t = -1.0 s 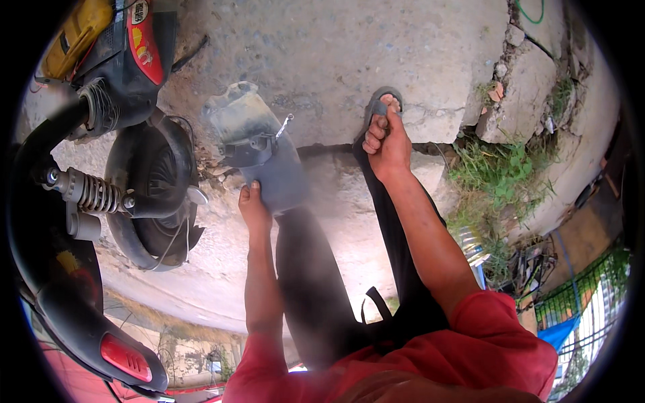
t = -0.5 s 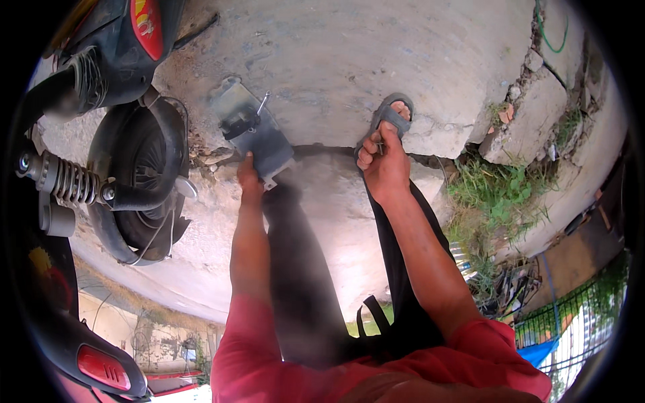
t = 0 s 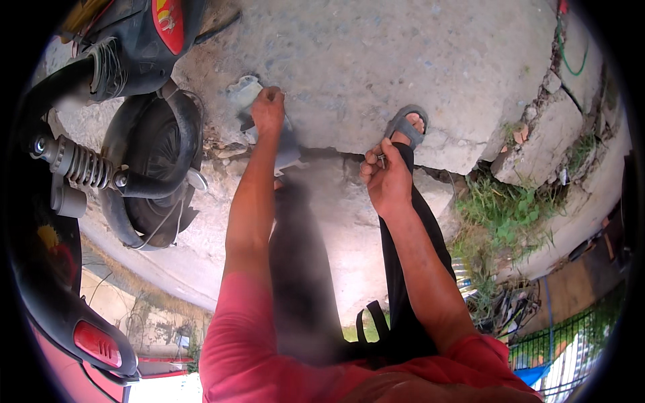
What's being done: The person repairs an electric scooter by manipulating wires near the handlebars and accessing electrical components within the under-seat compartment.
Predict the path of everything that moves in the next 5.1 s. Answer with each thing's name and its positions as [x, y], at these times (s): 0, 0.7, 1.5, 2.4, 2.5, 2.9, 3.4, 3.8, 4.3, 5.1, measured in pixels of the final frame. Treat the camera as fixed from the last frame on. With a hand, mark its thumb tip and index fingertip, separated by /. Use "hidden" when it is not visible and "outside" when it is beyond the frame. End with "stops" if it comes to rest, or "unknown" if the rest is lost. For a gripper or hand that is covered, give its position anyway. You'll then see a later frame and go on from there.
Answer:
handful of metal screws: [381, 161] [369, 161] [379, 152] [395, 150] [393, 151] [390, 155] [382, 157] stops
left hand: [278, 94]/[273, 93] [279, 69]/[271, 71] [287, 57]/[283, 49] [341, 123]/[340, 122] [345, 126]/[342, 126] [359, 122]/[352, 124] [355, 122]/[350, 117] [355, 123]/[354, 120] [360, 123]/[359, 121] [310, 136]/[305, 130]
right hand: [383, 142]/[374, 150] [371, 143]/[363, 151] [386, 135]/[372, 142] [409, 134]/[394, 135] [407, 133]/[392, 137] [400, 136]/[391, 144] [390, 138]/[380, 146] [385, 139]/[373, 148] [386, 139]/[374, 147] [386, 135]/[371, 141]

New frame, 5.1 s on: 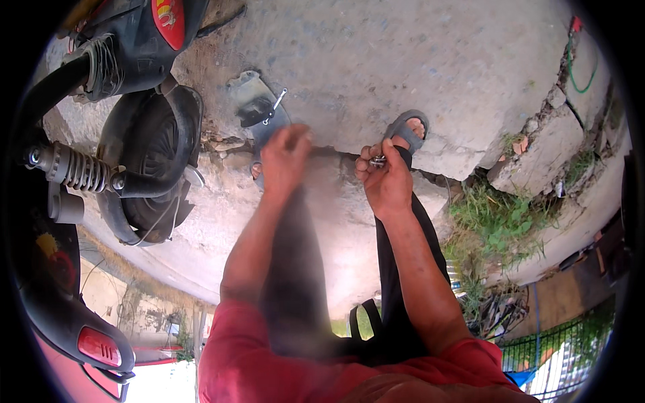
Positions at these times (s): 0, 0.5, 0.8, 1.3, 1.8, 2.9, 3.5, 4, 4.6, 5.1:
small black plastic cover: [255, 112] [255, 112] [255, 112] [255, 112] [254, 111] [288, 107] [302, 117] [301, 116] [330, 152] [332, 155]
small silver wrench: [275, 106] [275, 106] [275, 106] [275, 106] [275, 106] [275, 106] [275, 106] [275, 106] [275, 106] [297, 112]
handful of metal screws: [377, 161] [364, 166] [361, 167] [358, 164] [355, 169] [348, 171] [350, 170] [350, 171] [360, 169] [363, 173]
left hand: [310, 139]/[305, 131] [271, 110]/[266, 100] [268, 108]/[265, 102] [338, 175]/[339, 161] [254, 113]/[246, 100] [283, 108]/[278, 100] [295, 120]/[290, 114] [294, 115]/[290, 109] [325, 152]/[320, 142] [304, 117]/[298, 110]
right hand: [386, 143]/[371, 148] [372, 147]/[360, 155] [368, 147]/[356, 156] [364, 148]/[351, 152] [359, 150]/[348, 156] [352, 152]/[342, 162] [353, 151]/[342, 161] [354, 151]/[343, 162] [341, 160]/[348, 163] [345, 165]/[353, 169]

